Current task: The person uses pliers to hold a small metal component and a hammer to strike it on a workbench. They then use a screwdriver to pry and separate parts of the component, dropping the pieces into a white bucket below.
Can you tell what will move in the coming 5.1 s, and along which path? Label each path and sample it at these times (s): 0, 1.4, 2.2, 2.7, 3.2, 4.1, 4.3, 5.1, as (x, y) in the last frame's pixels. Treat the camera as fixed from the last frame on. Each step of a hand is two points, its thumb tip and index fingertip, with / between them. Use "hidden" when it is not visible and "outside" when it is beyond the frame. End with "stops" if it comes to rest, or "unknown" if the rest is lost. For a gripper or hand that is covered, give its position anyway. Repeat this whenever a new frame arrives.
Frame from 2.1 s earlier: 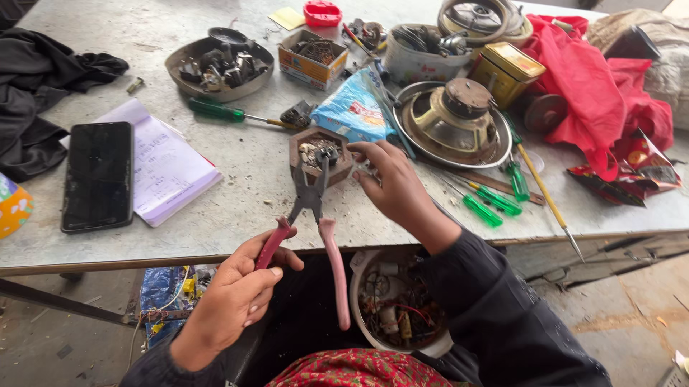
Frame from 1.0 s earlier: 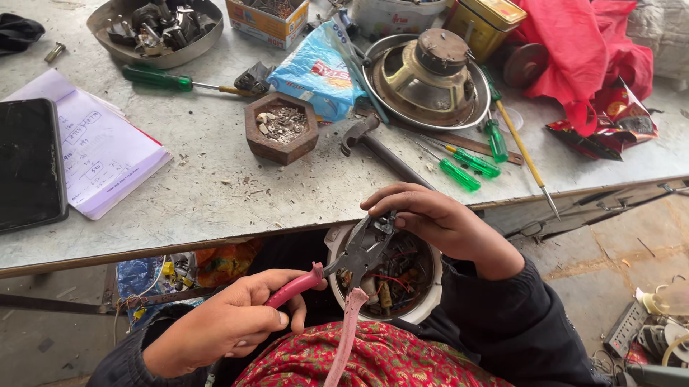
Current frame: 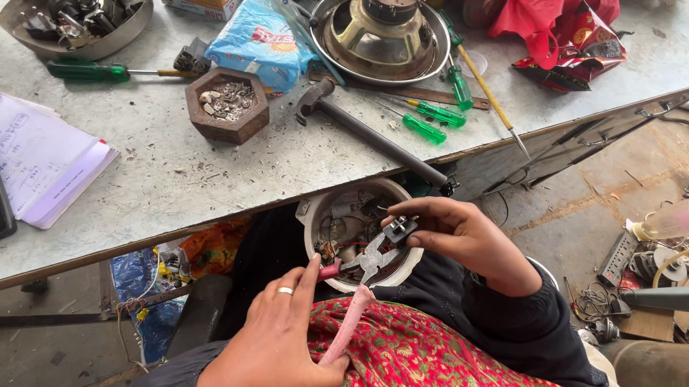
pliers with red and pink handles: (361, 269) (349, 283) (347, 286) (344, 286) (352, 289) (270, 159) (223, 124) (206, 123)
small black plastic and metal component: (401, 228) (417, 246) (406, 262) (404, 266) (405, 269) (325, 118) (265, 90) (246, 89)
left hand: (342, 367)/(309, 254) (325, 340)/(310, 286) (323, 343)/(302, 296) (322, 339)/(301, 292) (328, 351)/(308, 297) (240, 245)/(209, 145) (215, 195)/(172, 109) (202, 200)/(159, 118)
right hand: (413, 241)/(393, 211) (430, 258)/(428, 234) (421, 272)/(401, 245) (418, 279)/(401, 249) (411, 289)/(393, 255) (323, 136)/(313, 113) (272, 91)/(260, 68) (256, 91)/(248, 73)

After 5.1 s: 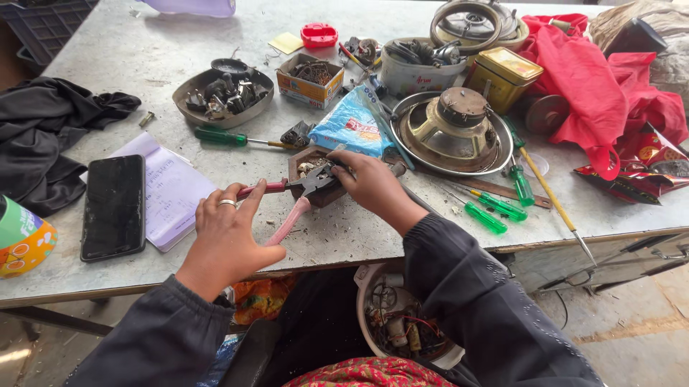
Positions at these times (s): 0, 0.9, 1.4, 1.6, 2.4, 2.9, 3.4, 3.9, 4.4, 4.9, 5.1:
claw hammer: (411, 193) (416, 195) (405, 175) (386, 138) (365, 159) (396, 123) (404, 191) (464, 222) stops
left hand: (276, 252)/(260, 183) (268, 243)/(255, 175) (266, 245)/(260, 176) (266, 247)/(262, 176) (271, 245)/(268, 177) (272, 249)/(263, 179) (299, 247)/(269, 177) (190, 142)/(189, 139) (183, 148)/(189, 144) (182, 148)/(184, 148) (180, 152)/(177, 152)
right hand: (335, 170)/(331, 155) (421, 225)/(426, 194) (407, 213)/(414, 167) (394, 185)/(399, 133) (377, 193)/(369, 161) (406, 165)/(405, 118) (418, 211)/(408, 176) (363, 177)/(357, 150) (341, 170)/(326, 145) (348, 169)/(325, 145) (343, 176)/(315, 150)

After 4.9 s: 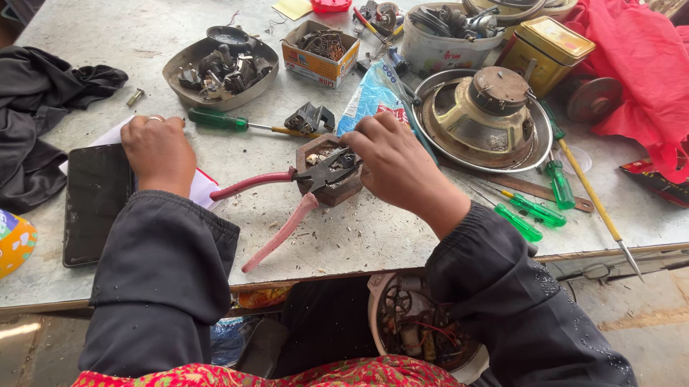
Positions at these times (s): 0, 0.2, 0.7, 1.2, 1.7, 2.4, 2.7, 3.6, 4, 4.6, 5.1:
small black plastic and metal component: (346, 160) (343, 162) (347, 150) (347, 141) (355, 147) (372, 177) hidden hidden hidden hidden (375, 180)
left hand: (175, 132)/(177, 131) (173, 136)/(169, 136) (229, 129)/(239, 122) (298, 168)/(308, 162) (293, 162)/(305, 153) (281, 148)/(289, 143) (274, 142)/(280, 137) (276, 146)/(275, 141) (273, 145)/(272, 140) (270, 147)/(273, 143) (265, 145)/(270, 145)
right hand: (371, 165)/(344, 137) (364, 173)/(332, 142) (362, 165)/(336, 134) (367, 138)/(343, 120) (368, 146)/(359, 138) (387, 171)/(384, 162) (351, 165)/(349, 152) (342, 171)/(341, 165) (340, 175)/(340, 166) (342, 161)/(341, 154) (339, 157)/(339, 148)

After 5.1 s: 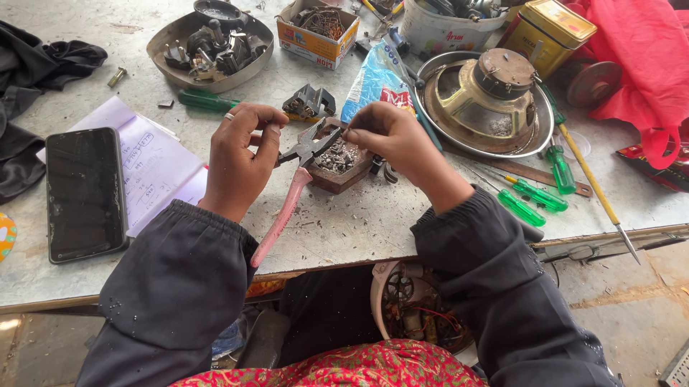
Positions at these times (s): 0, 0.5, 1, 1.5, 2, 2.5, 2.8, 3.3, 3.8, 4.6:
tiny dark wire coil: (347, 130) (373, 153) (430, 306) (457, 357) (454, 347) (427, 296) (312, 132) hidden hidden hidden
left hand: (274, 122)/(280, 122) (250, 117)/(269, 119) (408, 315)/(408, 291) (446, 363)/(451, 350) (449, 362)/(450, 352) (417, 303)/(417, 295) (307, 139)/(297, 141) (330, 41)/(325, 40) (399, 162)/(379, 148) (405, 162)/(388, 149)
right hand: (349, 136)/(348, 127) (383, 162)/(378, 147) (446, 307)/(440, 298) (464, 365)/(457, 345) (461, 349)/(454, 346) (454, 356)/(443, 343) (464, 351)/(457, 343) (465, 332)/(457, 324) (482, 285)/(479, 272) (461, 192)/(457, 175)

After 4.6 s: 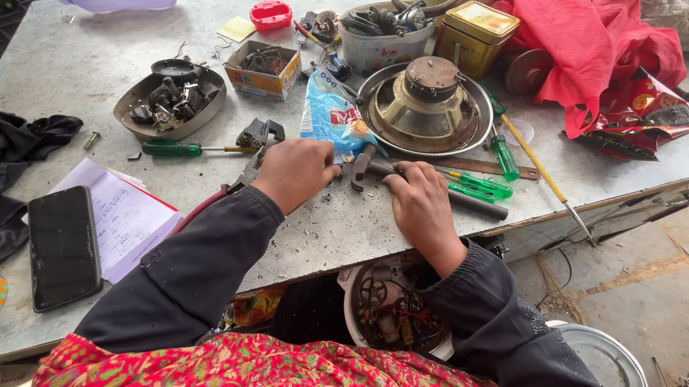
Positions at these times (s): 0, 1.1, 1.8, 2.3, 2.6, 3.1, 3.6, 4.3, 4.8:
small metal contact strip: hidden (333, 214) (360, 272) (381, 294) (381, 296) (390, 240) (403, 210) (393, 208) (393, 208)
small metal terminal with black plastic: hidden hidden hidden hidden hidden hidden hidden (358, 266) (347, 315)
left hand: (337, 174)/(322, 165) (334, 220)/(326, 209) (356, 282)/(372, 262) (361, 295)/(377, 286) (369, 307)/(383, 284) (326, 243)/(326, 218) (290, 171)/(290, 161) (355, 275)/(359, 259) (343, 320)/(347, 306)
right hand: (396, 193)/(387, 178) (364, 218)/(363, 210) (390, 280)/(385, 273) (391, 303)/(389, 296) (394, 304)/(387, 295) (397, 253)/(393, 240) (410, 215)/(409, 203) (408, 259)/(402, 247) (360, 307)/(360, 296)

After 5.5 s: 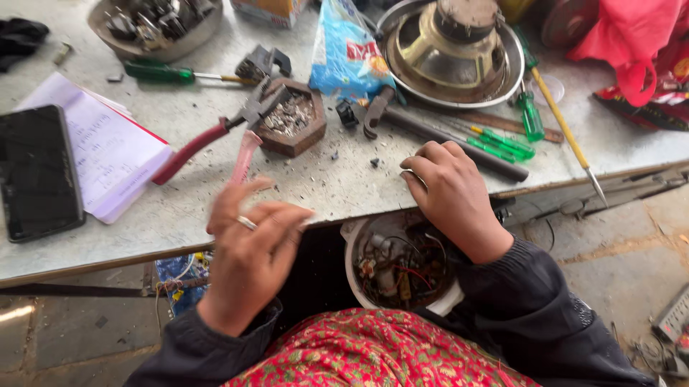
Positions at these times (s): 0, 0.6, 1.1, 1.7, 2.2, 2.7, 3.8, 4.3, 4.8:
claw hammer: (436, 134) (436, 134) (436, 134) (436, 134) (420, 124) (428, 110) (410, 169) (421, 161) (411, 130)
small metal terminal with black plastic: (303, 224) (259, 186) (330, 233) (352, 238) (354, 195) (350, 189) (350, 188) (343, 184) (344, 191)
left hand: (298, 225)/(306, 215) (252, 191)/(253, 178) (322, 240)/(316, 218) (339, 250)/(351, 223) (344, 198)/(350, 189) (340, 196)/(334, 164) (340, 192)/(332, 159) (338, 189)/(341, 173) (341, 196)/(342, 189)
right hand: (402, 176)/(404, 167) (347, 154)/(338, 151) (340, 246)/(332, 222) (359, 250)/(359, 237) (423, 135)/(428, 111) (441, 137)/(444, 109) (419, 197)/(405, 152) (433, 188)/(422, 145) (417, 146)/(400, 125)

